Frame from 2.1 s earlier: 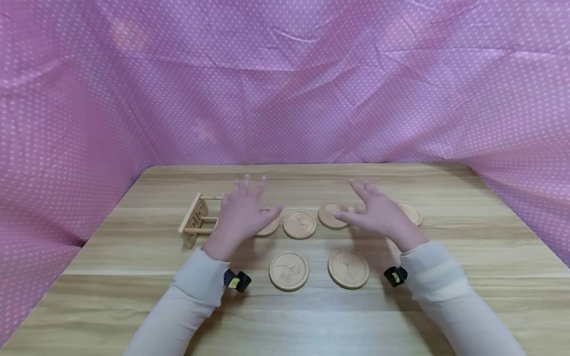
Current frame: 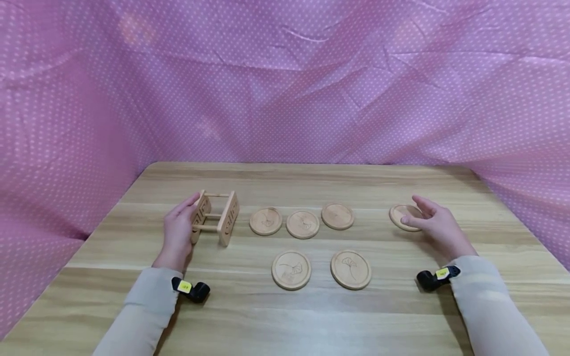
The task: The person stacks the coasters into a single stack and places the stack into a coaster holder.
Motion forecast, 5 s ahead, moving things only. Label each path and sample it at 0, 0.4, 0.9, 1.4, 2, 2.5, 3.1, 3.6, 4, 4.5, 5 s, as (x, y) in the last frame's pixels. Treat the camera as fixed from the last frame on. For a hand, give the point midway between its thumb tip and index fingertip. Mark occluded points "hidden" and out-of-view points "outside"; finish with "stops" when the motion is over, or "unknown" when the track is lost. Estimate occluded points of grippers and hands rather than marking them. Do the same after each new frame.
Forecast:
round engraved wooden coaster: (406, 218) (406, 218) (406, 217) (406, 215) (400, 214) (385, 216) (371, 229) (363, 242) (359, 253) (352, 264) (351, 266)
right hand: (403, 206) (402, 212) (398, 214) (399, 213) (393, 212) (379, 216) (365, 229) (359, 243) (355, 255) (348, 265) (345, 268)

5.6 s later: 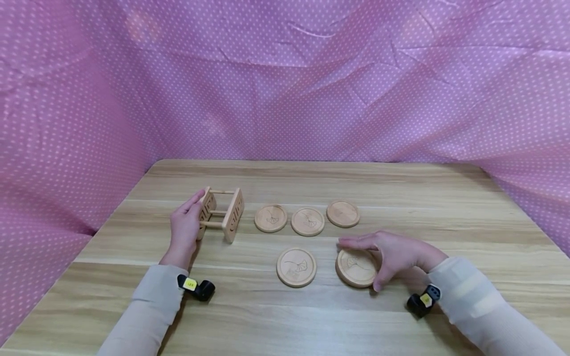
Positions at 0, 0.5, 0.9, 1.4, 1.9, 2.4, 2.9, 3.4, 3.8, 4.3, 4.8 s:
round engraved wooden coaster: (343, 214) (343, 214) (343, 214) (343, 214) (343, 214) (343, 214) (342, 213) (344, 213) (346, 215) (348, 219) (349, 225)
right hand: (351, 265) (349, 232) (351, 213) (347, 207) (345, 211) (342, 213) (340, 213) (341, 212) (344, 212) (346, 217) (348, 225)

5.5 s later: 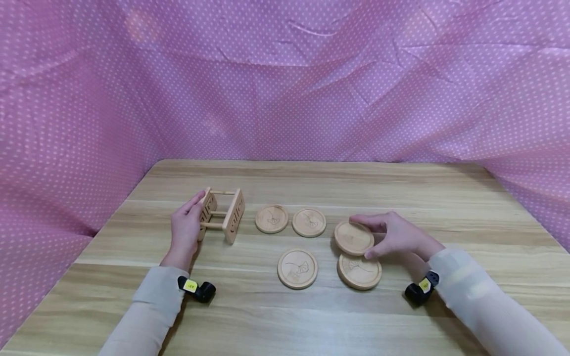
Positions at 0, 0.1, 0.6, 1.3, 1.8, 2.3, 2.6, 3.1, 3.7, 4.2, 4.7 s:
round engraved wooden coaster: (354, 237) (354, 238) (356, 249) (362, 262) stops
right hand: (353, 237) (353, 238) (355, 246) (361, 260) (361, 262) (361, 262) (359, 255) (348, 249) (324, 246) (298, 255) (293, 260)

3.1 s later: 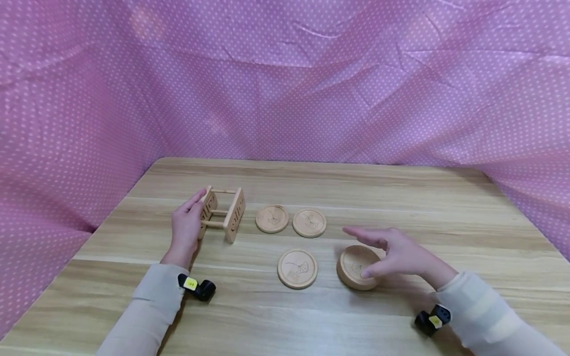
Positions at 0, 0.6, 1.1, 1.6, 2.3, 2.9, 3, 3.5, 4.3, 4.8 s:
round engraved wooden coaster: (297, 268) (297, 268) (297, 268) (297, 268) (297, 268) (296, 267) (296, 267) (296, 267) (305, 259) (320, 258)
right hand: (348, 249) (325, 246) (299, 254) (293, 260) (293, 262) (294, 265) (294, 265) (293, 263) (303, 258) (318, 257)

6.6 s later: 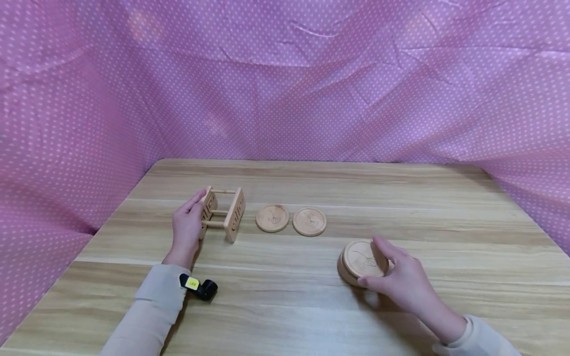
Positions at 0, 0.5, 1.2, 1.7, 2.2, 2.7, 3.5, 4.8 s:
right hand: (362, 257) (358, 260) (359, 261) (355, 258) (348, 252) (337, 242) (321, 228) (310, 212)

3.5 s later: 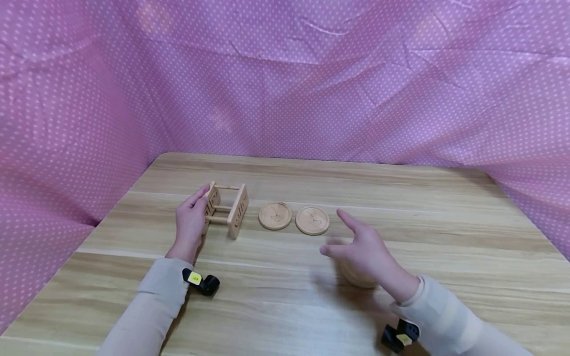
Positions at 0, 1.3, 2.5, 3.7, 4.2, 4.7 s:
right hand: (325, 227) (314, 210) (311, 214) (310, 232) stops

